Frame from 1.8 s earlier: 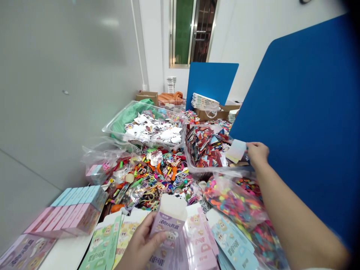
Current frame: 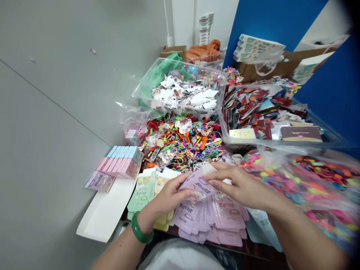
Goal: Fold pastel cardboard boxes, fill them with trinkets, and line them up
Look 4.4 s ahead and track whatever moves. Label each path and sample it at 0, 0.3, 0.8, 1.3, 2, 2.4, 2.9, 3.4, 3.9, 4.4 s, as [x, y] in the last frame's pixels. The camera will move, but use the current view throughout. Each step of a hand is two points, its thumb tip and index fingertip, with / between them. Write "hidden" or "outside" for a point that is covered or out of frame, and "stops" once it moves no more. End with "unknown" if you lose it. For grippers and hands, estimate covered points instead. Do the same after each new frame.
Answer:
purple cardboard box: [197, 185] [196, 189] [195, 188] [193, 188] [181, 175] [178, 176] [180, 176] [191, 186] [195, 184] [193, 183]
pastel holographic card: [210, 172] [209, 173] [206, 173] [206, 178] [248, 131] stops
small black trinket: hidden hidden hidden hidden hidden hidden [216, 153] [202, 175] hidden hidden
left hand: [197, 193]/[198, 177] [195, 194]/[198, 180] [195, 195]/[197, 180] [193, 194]/[194, 178] [180, 179]/[180, 170] [177, 178]/[176, 169] [178, 179]/[178, 170] [192, 191]/[192, 175] [198, 188]/[196, 175] [193, 181]/[190, 173]
right hand: [209, 180]/[204, 188] [207, 184]/[204, 193] [207, 181]/[205, 189] [212, 172]/[221, 178] [239, 138]/[238, 139] [209, 167]/[209, 167] [217, 153]/[220, 156] [206, 168]/[206, 172] [208, 176]/[203, 181] unknown

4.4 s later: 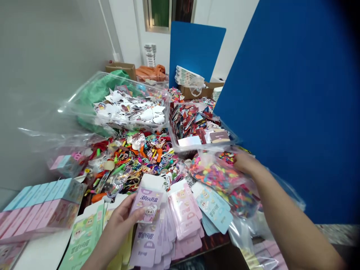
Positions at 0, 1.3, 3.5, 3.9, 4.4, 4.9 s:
purple cardboard box: [147, 204] [150, 207] [134, 213] [128, 212] [124, 208] [137, 211]
orange trinket: hidden hidden hidden [158, 153] [153, 154] [153, 173]
left hand: [145, 203]/[145, 193] [149, 210]/[150, 197] [131, 217]/[133, 202] [126, 217]/[127, 203] [123, 214]/[123, 201] [144, 214]/[142, 200]

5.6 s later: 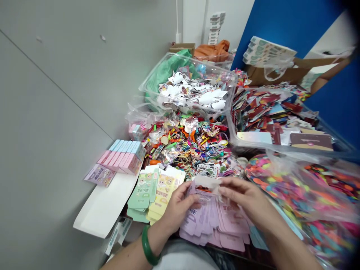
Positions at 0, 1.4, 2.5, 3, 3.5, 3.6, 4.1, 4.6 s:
purple cardboard box: [202, 194] [199, 200] [201, 199] [92, 180] [100, 175] [104, 174] stops
purple cardboard box: hidden hidden hidden [192, 205] [192, 205] [192, 205] [198, 206] [201, 212]
left hand: [200, 195]/[199, 183] [195, 203]/[201, 196] [194, 206]/[202, 200] [99, 180]/[98, 174] [109, 181]/[99, 174] [110, 179]/[97, 171] [194, 213]/[192, 199] [199, 203]/[194, 183]
right hand: [218, 188]/[217, 186] [210, 207]/[201, 202] [217, 209]/[204, 202] unknown

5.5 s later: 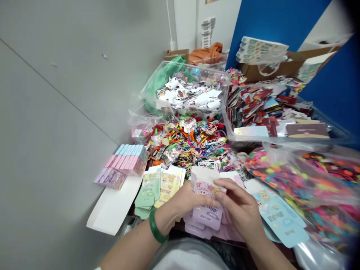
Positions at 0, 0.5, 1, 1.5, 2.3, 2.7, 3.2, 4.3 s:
purple cardboard box: [207, 200] [205, 206] [204, 201] [204, 201] [199, 213] [202, 195] [186, 181] [194, 182]
left hand: [223, 208]/[218, 189] [209, 189]/[196, 173] [211, 199]/[204, 175] [213, 218]/[213, 201] [205, 196]/[206, 198] [199, 206]/[201, 197] [183, 183]/[181, 177] [192, 183]/[192, 173]
right hand: [216, 191]/[215, 181] [215, 185]/[213, 178] [215, 186]/[213, 175] [210, 189]/[207, 188] [210, 191]/[202, 181] [211, 171]/[210, 175] [214, 158]/[215, 161] [219, 154]/[216, 160]

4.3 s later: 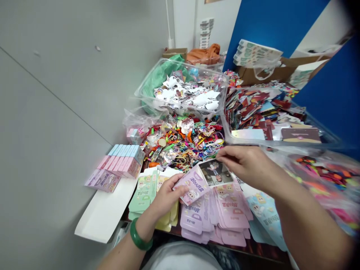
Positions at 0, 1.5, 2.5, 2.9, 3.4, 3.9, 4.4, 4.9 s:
purple cardboard box: [192, 185] [197, 189] [194, 184] [198, 186] [195, 186] [198, 189] stops
pastel holographic card: [248, 134] [243, 133] [243, 129] [219, 173] hidden hidden hidden hidden
dark photo card: [215, 173] [201, 181] hidden hidden hidden hidden hidden hidden
left hand: [191, 187]/[190, 176] [199, 189]/[196, 181] [194, 184]/[193, 177] [200, 189]/[198, 178] [196, 184]/[194, 176] [198, 185]/[194, 177] [197, 186]/[193, 177] [199, 188]/[196, 179]
right hand: [220, 158]/[216, 164] [244, 138]/[253, 129] [260, 126]/[262, 127] [227, 163]/[223, 168] [241, 155]/[234, 157] [303, 170]/[307, 172] [318, 162]/[324, 165] [317, 163]/[327, 163]

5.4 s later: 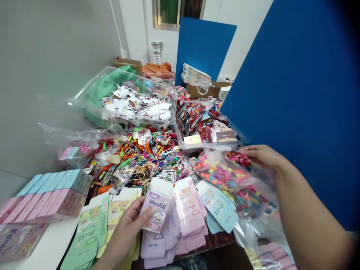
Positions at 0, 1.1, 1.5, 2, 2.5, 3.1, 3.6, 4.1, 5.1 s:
purple cardboard box: [156, 209] [153, 209] [153, 207] [155, 208] [153, 212] [149, 216] [145, 212] [149, 213] [146, 213]
pink and blue trinket: hidden [156, 192] [153, 191] [155, 195] [148, 197] [147, 199] [140, 197] hidden hidden
left hand: [155, 206]/[154, 196] [157, 210]/[156, 199] [156, 210]/[155, 198] [156, 212]/[156, 200] [156, 213]/[156, 201] [150, 218]/[151, 205] [145, 212]/[146, 202] [151, 213]/[150, 200] [146, 214]/[146, 200]

